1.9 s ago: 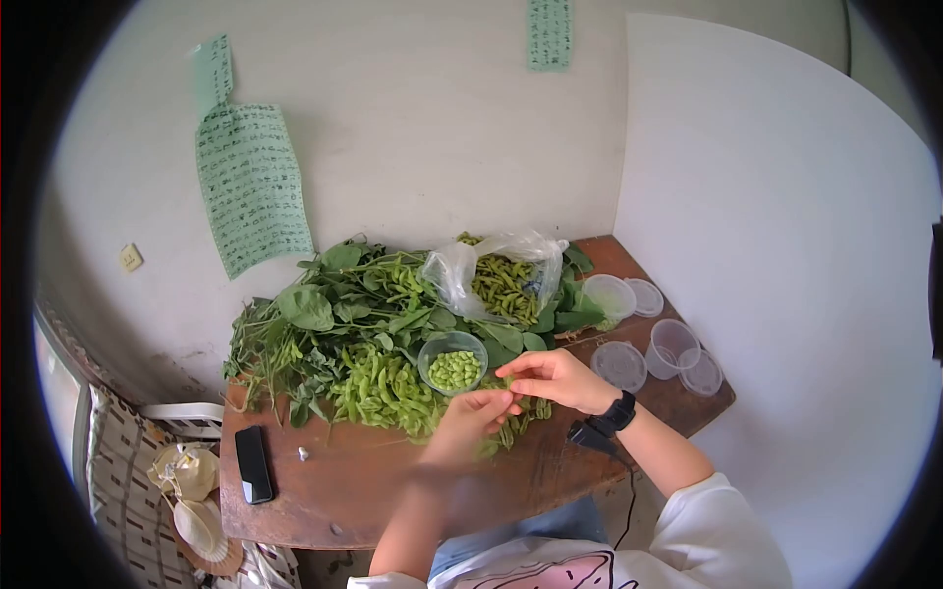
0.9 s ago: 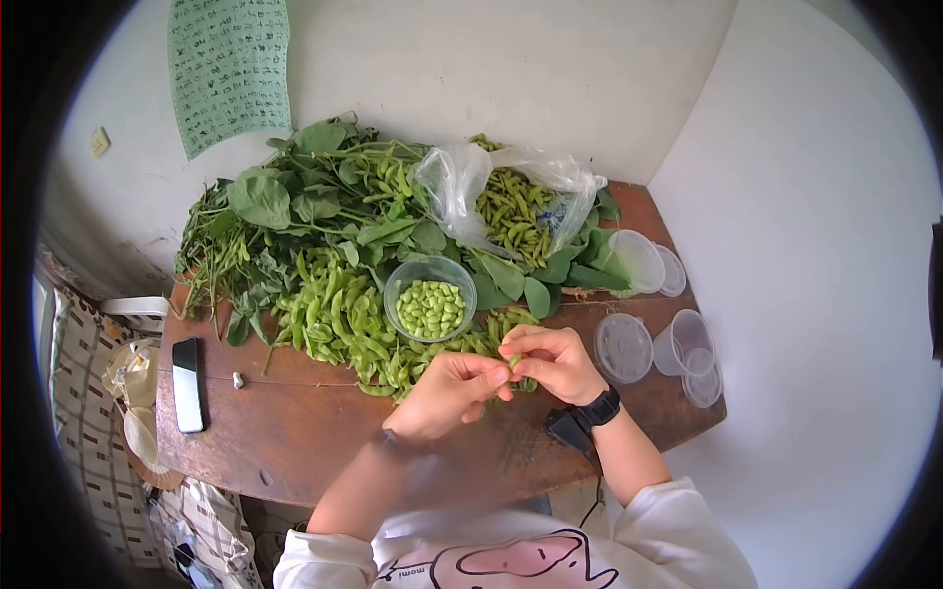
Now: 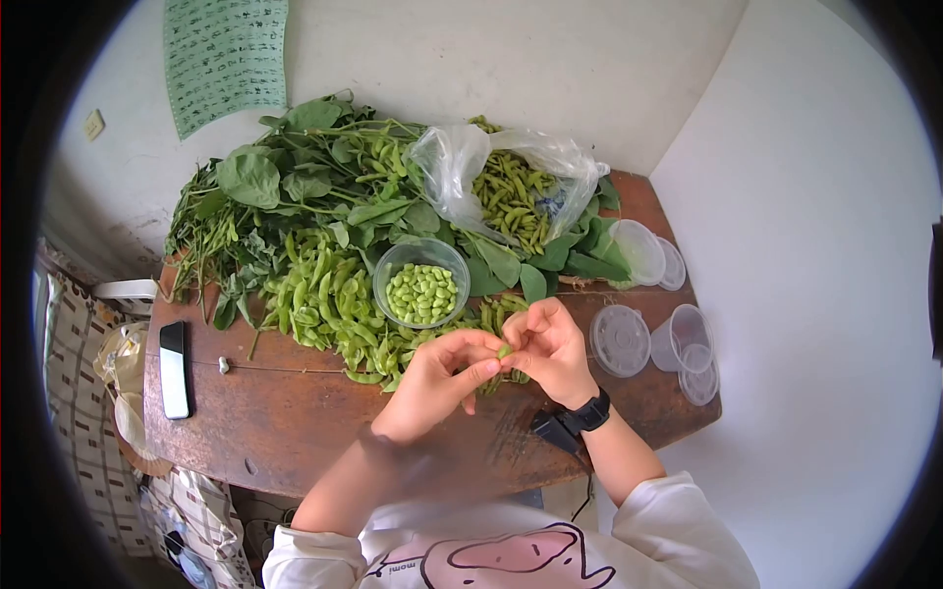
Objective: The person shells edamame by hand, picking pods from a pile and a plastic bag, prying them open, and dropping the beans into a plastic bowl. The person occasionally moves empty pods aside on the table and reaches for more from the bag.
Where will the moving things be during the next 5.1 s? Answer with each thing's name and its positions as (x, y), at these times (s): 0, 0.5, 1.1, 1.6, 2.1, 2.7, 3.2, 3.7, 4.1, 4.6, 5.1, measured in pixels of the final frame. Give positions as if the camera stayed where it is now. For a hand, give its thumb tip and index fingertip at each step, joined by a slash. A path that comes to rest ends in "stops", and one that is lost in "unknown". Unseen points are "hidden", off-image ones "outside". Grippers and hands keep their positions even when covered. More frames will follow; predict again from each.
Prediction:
green edamame pod: (504, 352) (499, 350) (501, 345) (505, 341) (502, 343) (505, 351) (452, 316) (475, 334) (482, 343) (496, 333) hidden
left hand: (497, 362)/(501, 346) (489, 361)/(485, 345) (439, 328)/(427, 309) (489, 353)/(470, 300) (497, 361)/(499, 339) (496, 366)/(497, 347) (446, 331)/(447, 314) (467, 341)/(455, 320) (479, 355)/(480, 330) (466, 347)/(473, 328) (415, 297)/(406, 271)
right hand: (507, 357)/(525, 322) (504, 357)/(515, 325) (514, 341)/(508, 326) (497, 356)/(497, 325) (506, 347)/(513, 326) (509, 343)/(501, 337) (470, 278)/(463, 256) (492, 350)/(495, 333) (493, 353)/(499, 347) (512, 342)/(510, 334) (548, 288)/(543, 277)

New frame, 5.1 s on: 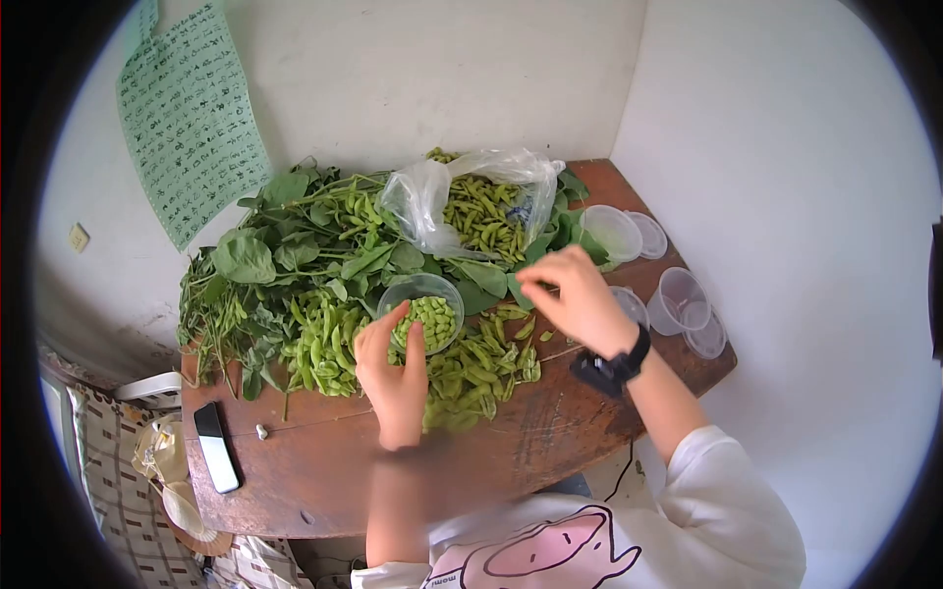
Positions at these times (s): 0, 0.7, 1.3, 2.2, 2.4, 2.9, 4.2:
green edamame pod: hidden (492, 266) (484, 343) (492, 363) (492, 365) (490, 357) (482, 349)
left hand: (415, 328)/(402, 308) (419, 340)/(437, 328) (483, 353)/(491, 355) (492, 370)/(494, 370) (493, 372)/(495, 373) (488, 369)/(492, 368) (482, 359)/(480, 346)
right hand: (530, 290)/(524, 281) (497, 266)/(485, 259) (494, 343)/(477, 329) (499, 368)/(491, 354) (500, 370)/(494, 357) (495, 364)/(479, 331) (493, 363)/(487, 319)

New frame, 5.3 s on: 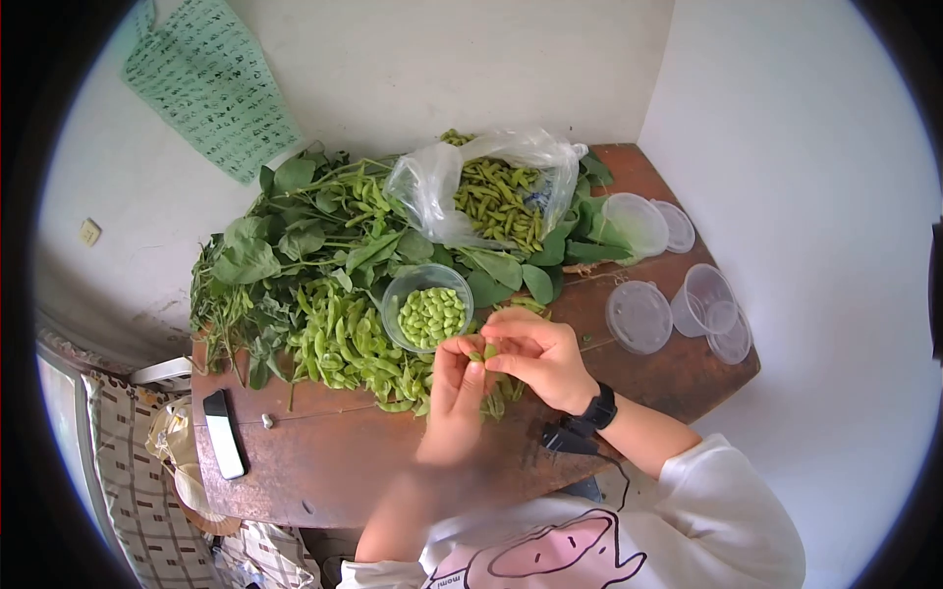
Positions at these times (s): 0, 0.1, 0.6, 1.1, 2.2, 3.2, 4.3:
green edamame pod: (485, 353) (485, 353) (486, 362) (473, 347) (483, 347) (470, 369) (414, 329)
left hand: (481, 362)/(477, 347) (482, 363)/(475, 352) (480, 366)/(471, 356) (474, 359)/(466, 339) (484, 362)/(467, 340) (467, 375)/(460, 354) (413, 341)/(409, 322)
right hand: (494, 365)/(485, 332) (493, 366)/(484, 334) (499, 375)/(491, 357) (497, 369)/(489, 353) (502, 338)/(484, 331) (490, 376)/(486, 369) (429, 317)/(421, 302)

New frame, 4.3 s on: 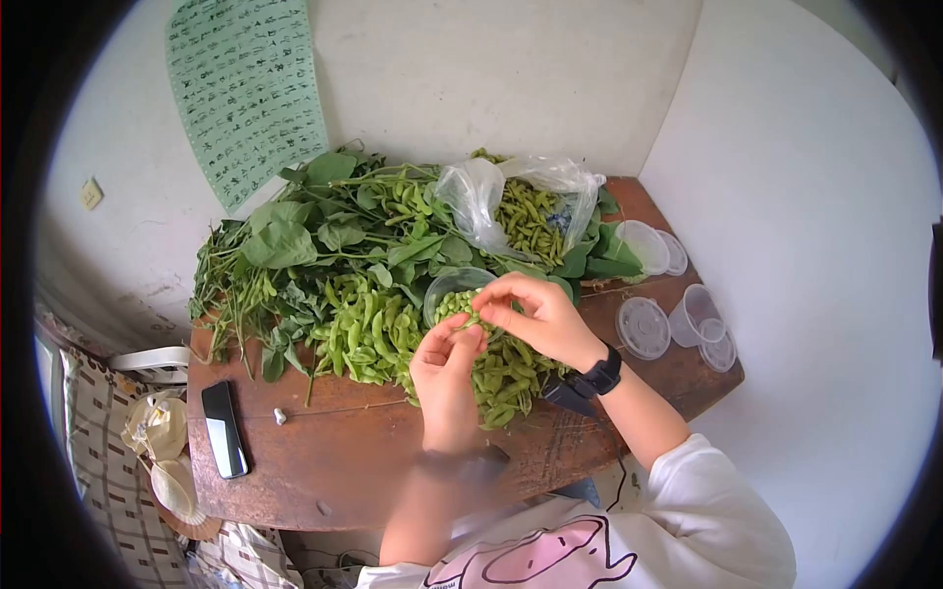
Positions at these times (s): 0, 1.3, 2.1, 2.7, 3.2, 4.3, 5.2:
green edamame pod: (473, 320) (510, 333) hidden hidden hidden hidden hidden
left hand: (472, 331)/(464, 314) (507, 343)/(503, 321) (531, 352)/(515, 352) (512, 336)/(507, 331) (491, 333)/(494, 324) (534, 357)/(543, 362) (536, 360)/(542, 354)
right hand: (491, 308)/(483, 295) (535, 344)/(519, 331) (520, 285)/(503, 265) (530, 191)/(515, 178) (557, 185)/(556, 181) (550, 349)/(537, 327) (541, 354)/(526, 316)

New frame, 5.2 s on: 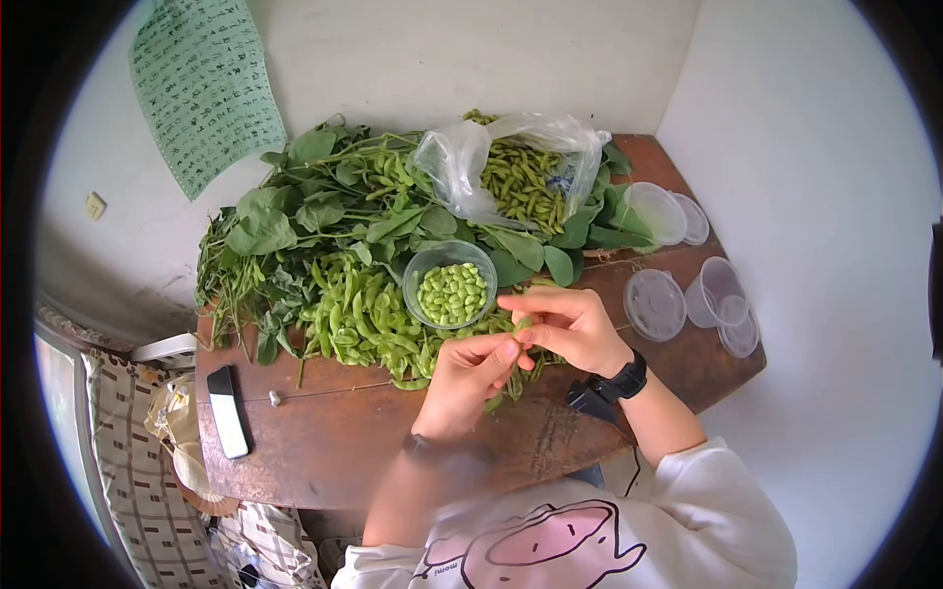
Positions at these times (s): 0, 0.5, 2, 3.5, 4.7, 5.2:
green edamame pod: (522, 327) (516, 321) (482, 309) (460, 266) (466, 256) (475, 271)
left hand: (514, 347)/(525, 339) (515, 339)/(508, 324) (481, 321)/(469, 314) (448, 276)/(437, 262) (449, 278)/(444, 267) (466, 299)/(459, 282)
right hand: (519, 342)/(501, 298) (516, 336)/(506, 274) (496, 313)/(494, 301) (469, 271)/(455, 266) (470, 268)/(456, 243) (479, 288)/(471, 254)

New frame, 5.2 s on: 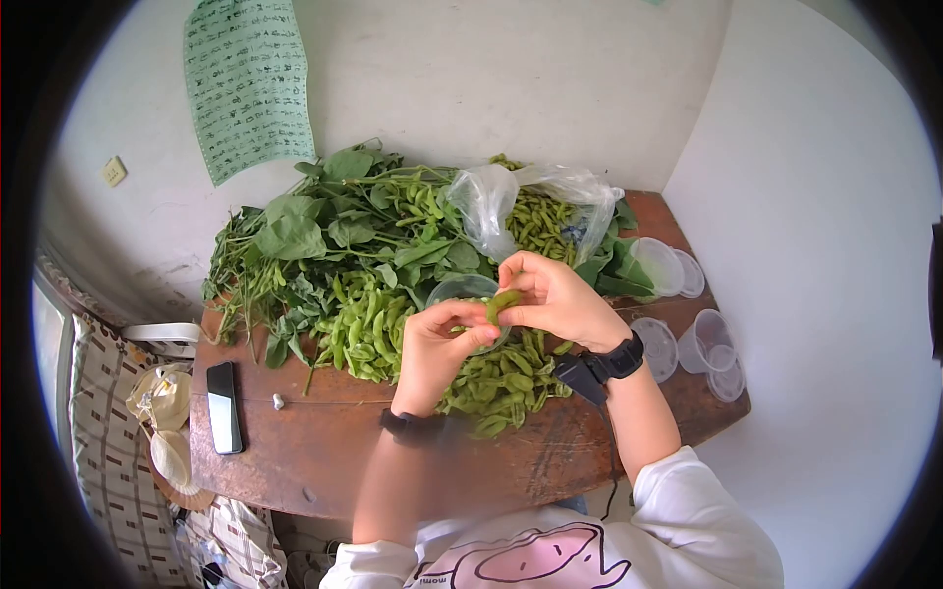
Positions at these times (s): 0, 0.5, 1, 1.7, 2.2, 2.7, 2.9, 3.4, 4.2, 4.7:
green edamame pod: (502, 303) (541, 291) hidden hidden hidden hidden hidden hidden hidden hidden
green edamame pod: hidden hidden hidden hidden (555, 242) (516, 323) (521, 322) (517, 329) (545, 340) (543, 353)
left hand: (492, 328)/(486, 312) (489, 321)/(475, 315) (475, 310)/(468, 294) (427, 295)/(459, 300) (448, 296)/(467, 294) (499, 320)/(516, 329) (502, 321)/(513, 328) (516, 335)/(518, 323) (535, 349)/(543, 350) (531, 361)/(541, 375)
right hand: (505, 319)/(501, 288) (541, 299)/(534, 283) (584, 266)/(580, 253) (563, 202)/(567, 208) (564, 246)/(567, 224) (530, 329)/(528, 308) (528, 331)/(522, 311) (531, 345)/(527, 328) (551, 352)/(548, 332) (547, 362)/(547, 347)

